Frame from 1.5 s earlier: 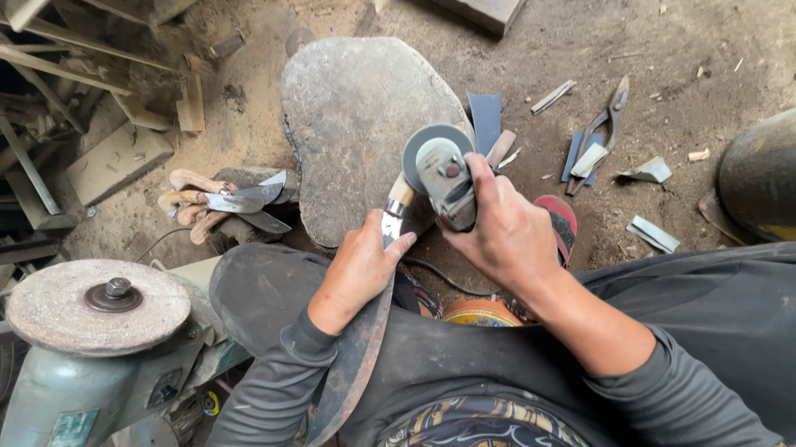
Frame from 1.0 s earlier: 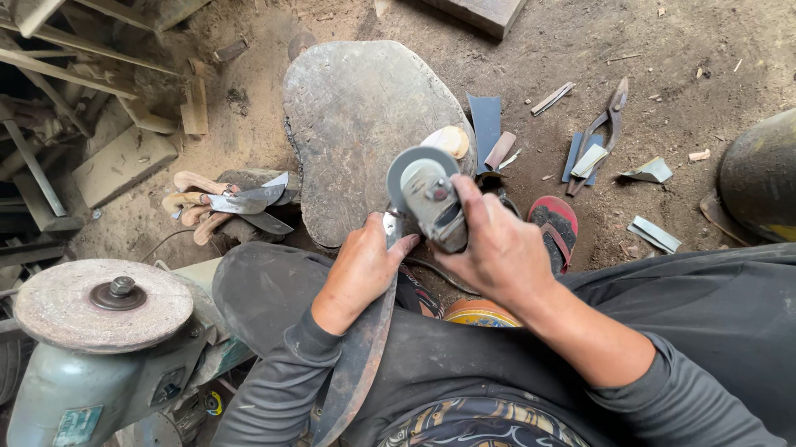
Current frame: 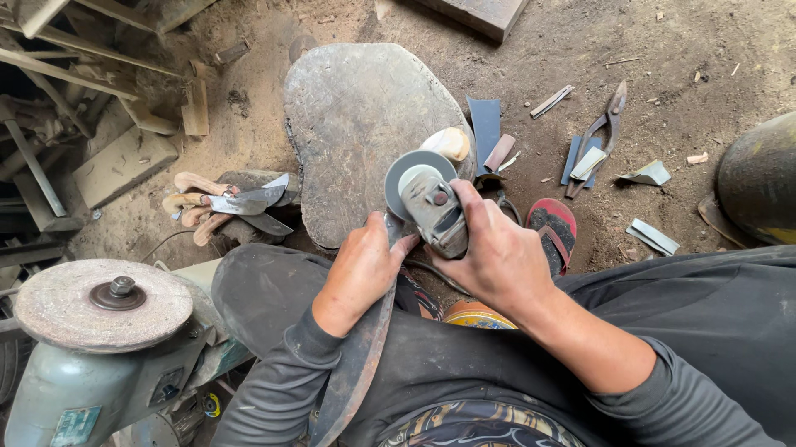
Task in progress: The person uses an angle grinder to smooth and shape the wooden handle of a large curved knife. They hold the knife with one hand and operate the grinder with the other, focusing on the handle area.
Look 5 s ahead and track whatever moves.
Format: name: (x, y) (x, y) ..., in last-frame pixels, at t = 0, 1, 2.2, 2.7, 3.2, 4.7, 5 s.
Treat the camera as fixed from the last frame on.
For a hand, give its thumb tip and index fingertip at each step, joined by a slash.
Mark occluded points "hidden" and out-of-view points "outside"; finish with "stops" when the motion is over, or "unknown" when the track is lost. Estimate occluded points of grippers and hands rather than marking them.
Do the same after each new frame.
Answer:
large curved knife with wooden handle: (381, 288) (285, 192) (431, 138) (409, 107) (413, 120) (434, 103) (422, 114)
grey angle grinder: (434, 209) (569, 130) (615, 99) (573, 107) (409, 216) (432, 172) (414, 202)
left hand: (414, 236)/(387, 227) (262, 145)/(280, 161) (374, 201)/(349, 175) (335, 187)/(354, 191) (334, 216)/(361, 193) (349, 213)/(364, 189) (346, 212)/(366, 190)
right hand: (431, 249)/(461, 174) (520, 161)/(608, 97) (563, 142)/(606, 109) (536, 157)/(619, 95) (412, 255)/(427, 183) (422, 210)/(450, 140) (411, 241)/(432, 169)

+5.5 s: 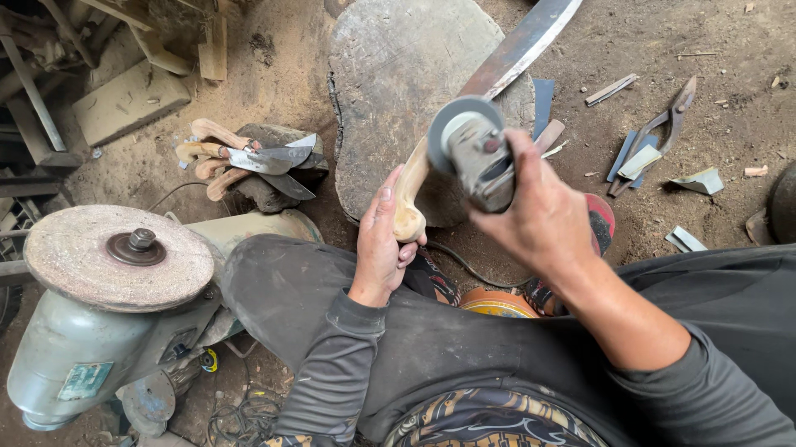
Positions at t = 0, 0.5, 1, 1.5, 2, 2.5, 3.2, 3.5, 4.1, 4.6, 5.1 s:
large curved knife with wooden handle: (490, 79) (495, 78) (501, 78) (474, 97) (479, 96) (475, 96) (472, 100) (475, 98) (491, 78) (484, 86) (487, 86)
grey angle grinder: (480, 161) (488, 151) (503, 146) (445, 196) (456, 195) (455, 185) (446, 209) (447, 196) (486, 154) (470, 167) (467, 167)
right hand: (470, 203)/(507, 129) (473, 190)/(517, 116) (484, 187)/(535, 112) (449, 245)/(473, 166) (452, 236)/(484, 164) (455, 234)/(482, 158) (452, 260)/(469, 180) (449, 244)/(470, 168) (475, 194)/(515, 126) (470, 212)/(500, 139) (465, 212)/(497, 141)

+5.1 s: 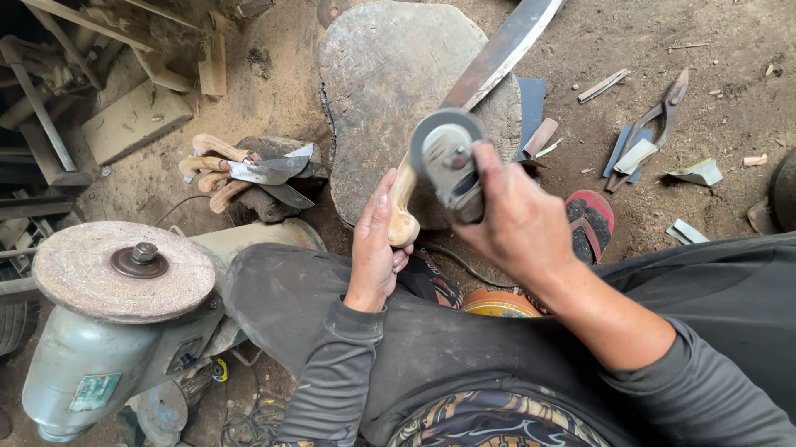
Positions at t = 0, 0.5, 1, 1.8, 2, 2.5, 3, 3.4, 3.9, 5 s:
large curved knife with wooden handle: (470, 88) (466, 83) (453, 101) (465, 84) (458, 93) (450, 107) (450, 101) (452, 96) (459, 90) (449, 106)
grey angle grinder: (453, 170) (469, 156) (430, 203) (468, 157) (459, 165) (435, 196) (426, 211) (444, 182) (443, 175) (430, 208)
left hand: (382, 196)/(394, 171) (381, 201)/(396, 175) (374, 197)/(393, 173) (378, 200)/(396, 176) (378, 199)/(400, 181) (378, 200)/(400, 183) (370, 198)/(388, 173) (374, 198)/(391, 173) (396, 213)/(390, 177) (359, 195)/(391, 219)
right hand: (454, 215)/(479, 143) (468, 200)/(497, 127) (438, 252)/(453, 175) (466, 202)/(496, 125) (461, 213)/(483, 137) (442, 241)/(461, 166) (436, 258)/(445, 185) (448, 229)/(467, 153) (450, 221)/(470, 147) (434, 259)/(456, 178)

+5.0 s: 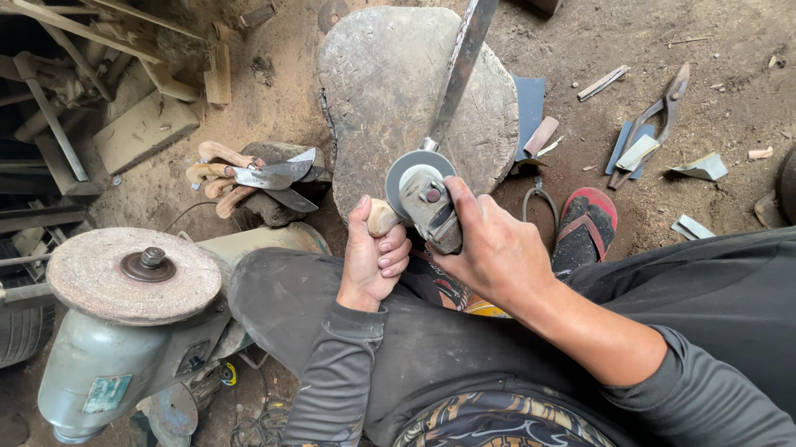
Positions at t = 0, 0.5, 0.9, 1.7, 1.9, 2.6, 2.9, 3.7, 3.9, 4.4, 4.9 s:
grey angle grinder: (429, 206) (438, 193) (484, 149) (445, 180) (464, 166) (452, 176) (445, 190) (453, 184) (465, 173) (449, 196) (443, 201)
left hand: (360, 195)/(392, 219) (367, 198)/(410, 190) (374, 200)/(405, 185) (386, 205)/(400, 183) (384, 204)/(405, 184) (363, 195)/(394, 227) (364, 195)/(401, 221) (366, 196)/(403, 220) (370, 197)/(409, 218) (374, 199)/(413, 187) (372, 197)/(405, 212)
right hand: (434, 258)/(454, 177) (439, 238)/(462, 158) (472, 195)/(517, 120) (446, 227)/(471, 151) (456, 212)/(489, 137) (447, 221)/(479, 145) (447, 236)/(475, 157) (451, 232)/(480, 154) (456, 217)/(489, 140) (446, 239)/(475, 161) (439, 248)/(467, 174)

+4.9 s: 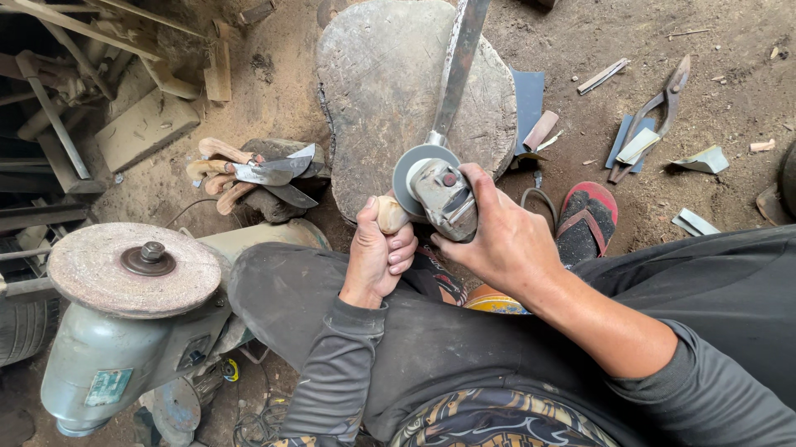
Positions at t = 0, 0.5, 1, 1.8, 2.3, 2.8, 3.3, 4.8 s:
large curved knife with wooden handle: (448, 102) (450, 98) (451, 95) (456, 93) (354, 45) (336, 54) (353, 22) (382, 55)
grey angle grinder: (440, 196) (440, 194) (440, 194) (597, 116) (619, 125) (543, 140) (498, 89) (463, 100)
left hand: (369, 193)/(402, 208) (379, 198)/(403, 178) (385, 200)/(404, 176) (419, 202)/(393, 183) (398, 115)/(380, 113) (399, 125)/(398, 109) (374, 51)/(402, 2) (412, 94)/(420, 42)
right hand: (436, 243)/(464, 168) (442, 240)/(467, 160) (444, 242)/(465, 161) (542, 154)/(652, 81) (559, 162)/(667, 98) (509, 179)/(584, 97) (501, 142)/(526, 38) (462, 149)/(468, 62)

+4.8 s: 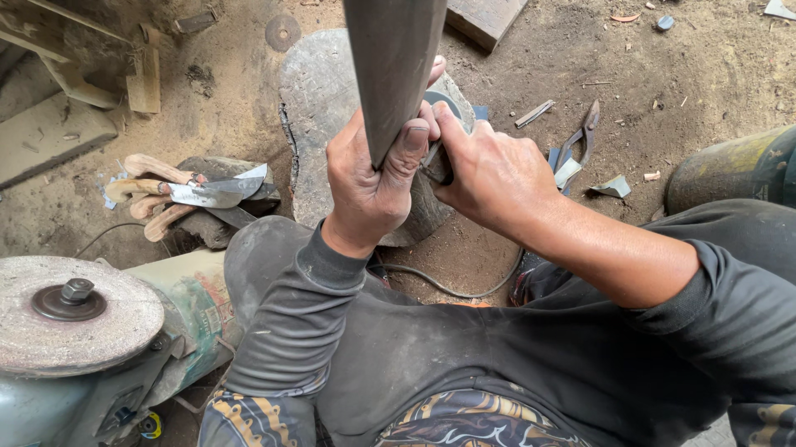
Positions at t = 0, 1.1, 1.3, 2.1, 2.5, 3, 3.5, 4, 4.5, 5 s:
large curved knife with wooden handle: (392, 93) (446, 100) (423, 97) (326, 94) (314, 89) (315, 88) (311, 92) (238, 68) (246, 70) (257, 71)
grey angle grinder: (439, 139) (438, 161) (437, 165) (433, 149) (435, 149) (438, 148) (433, 151) (437, 155) stops
left hand: (424, 134)/(427, 85) (453, 161)/(460, 114) (447, 158)/(452, 103) (382, 122)/(388, 76) (364, 112)/(372, 65) (370, 119)/(378, 71) (376, 125)/(381, 79) (254, 63)/(268, 17) (271, 75)/(285, 28) (287, 79)/(301, 33)
right hand: (437, 185)/(445, 104) (419, 171)/(449, 155) (415, 168)/(442, 145) (442, 205)/(446, 114) (447, 198)/(451, 117) (444, 202)/(453, 120) (446, 206)/(450, 115) (446, 209)/(458, 130) (439, 213)/(458, 128) (450, 207)/(456, 128)

